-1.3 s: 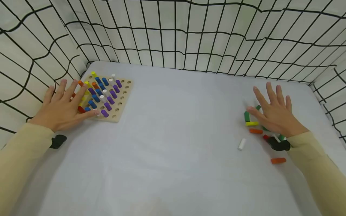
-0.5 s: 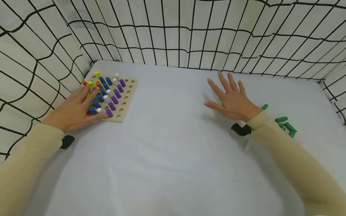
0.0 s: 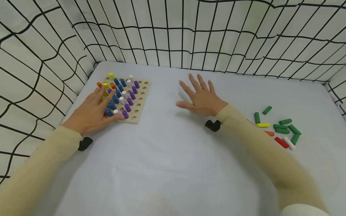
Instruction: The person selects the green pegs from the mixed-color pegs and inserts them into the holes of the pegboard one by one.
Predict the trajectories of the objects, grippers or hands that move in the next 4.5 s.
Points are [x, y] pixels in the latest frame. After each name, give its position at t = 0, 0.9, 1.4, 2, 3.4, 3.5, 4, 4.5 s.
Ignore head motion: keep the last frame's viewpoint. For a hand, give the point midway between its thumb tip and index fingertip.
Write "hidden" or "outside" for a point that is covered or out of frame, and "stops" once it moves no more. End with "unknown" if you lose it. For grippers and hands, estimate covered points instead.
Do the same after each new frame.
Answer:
wooden pegboard with colored pegs: [124, 100] [124, 100] [124, 100] [141, 100] [176, 114] [181, 115] [191, 119] [197, 123]
left hand: [113, 103] [103, 103] [100, 104] [112, 106] [142, 117] [146, 117] unknown
right hand: [172, 92] [144, 105] [142, 108] [145, 110] unknown

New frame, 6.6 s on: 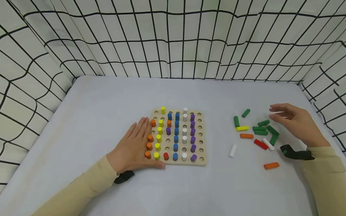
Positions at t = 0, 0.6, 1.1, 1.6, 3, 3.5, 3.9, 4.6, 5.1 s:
green peg: [273, 131] [273, 131] [271, 132] [270, 132] [249, 105] [225, 103] [212, 101] [201, 103] [200, 108]
right hand: [261, 111] [261, 122] [258, 125] [259, 127] [241, 102] [218, 99] [206, 97] [195, 100] [193, 105]

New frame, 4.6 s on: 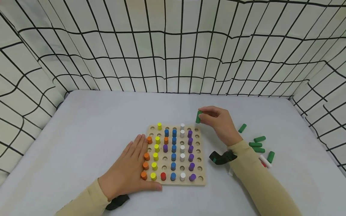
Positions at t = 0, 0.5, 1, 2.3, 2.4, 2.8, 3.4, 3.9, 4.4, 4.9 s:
green peg: [199, 117] [198, 122] [198, 124] stops
right hand: [192, 113] [191, 119] [191, 121] [190, 124] [191, 124] [193, 119] [200, 114] [219, 113] [239, 119] [250, 125]

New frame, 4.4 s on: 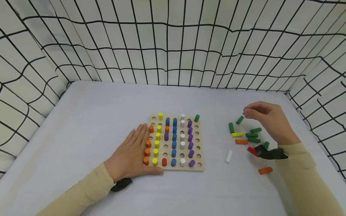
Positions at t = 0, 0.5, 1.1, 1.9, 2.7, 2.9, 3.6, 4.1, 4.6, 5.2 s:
green peg: [256, 130] [256, 130] [256, 130] [256, 127] [256, 128] [255, 128] [257, 125] [258, 123] [258, 121] [253, 120]
right hand: [237, 111] [248, 118] [249, 122] [248, 126] [246, 128] [245, 128] [247, 126] [248, 123] [249, 121] [246, 118]

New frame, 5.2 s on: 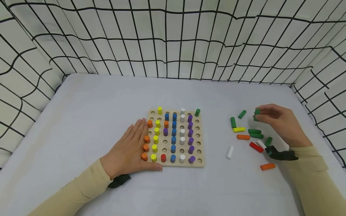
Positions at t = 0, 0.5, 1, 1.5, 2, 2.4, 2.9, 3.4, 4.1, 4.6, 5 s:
green peg: [256, 115] [246, 114] [233, 103] [217, 100] [209, 100] [206, 105] [203, 111] [202, 114] [200, 116] stops
right hand: [249, 113] [238, 113] [226, 101] [210, 97] [203, 97] [199, 103] [197, 109] [196, 113] [194, 115] stops

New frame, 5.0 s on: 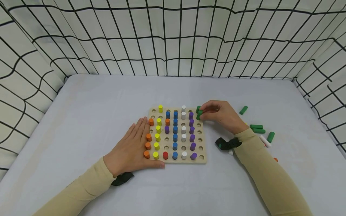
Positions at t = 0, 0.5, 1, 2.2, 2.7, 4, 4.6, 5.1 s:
right hand: [193, 114] [194, 112] [197, 109] [223, 109] [237, 110] [244, 120] [247, 122] [247, 122]

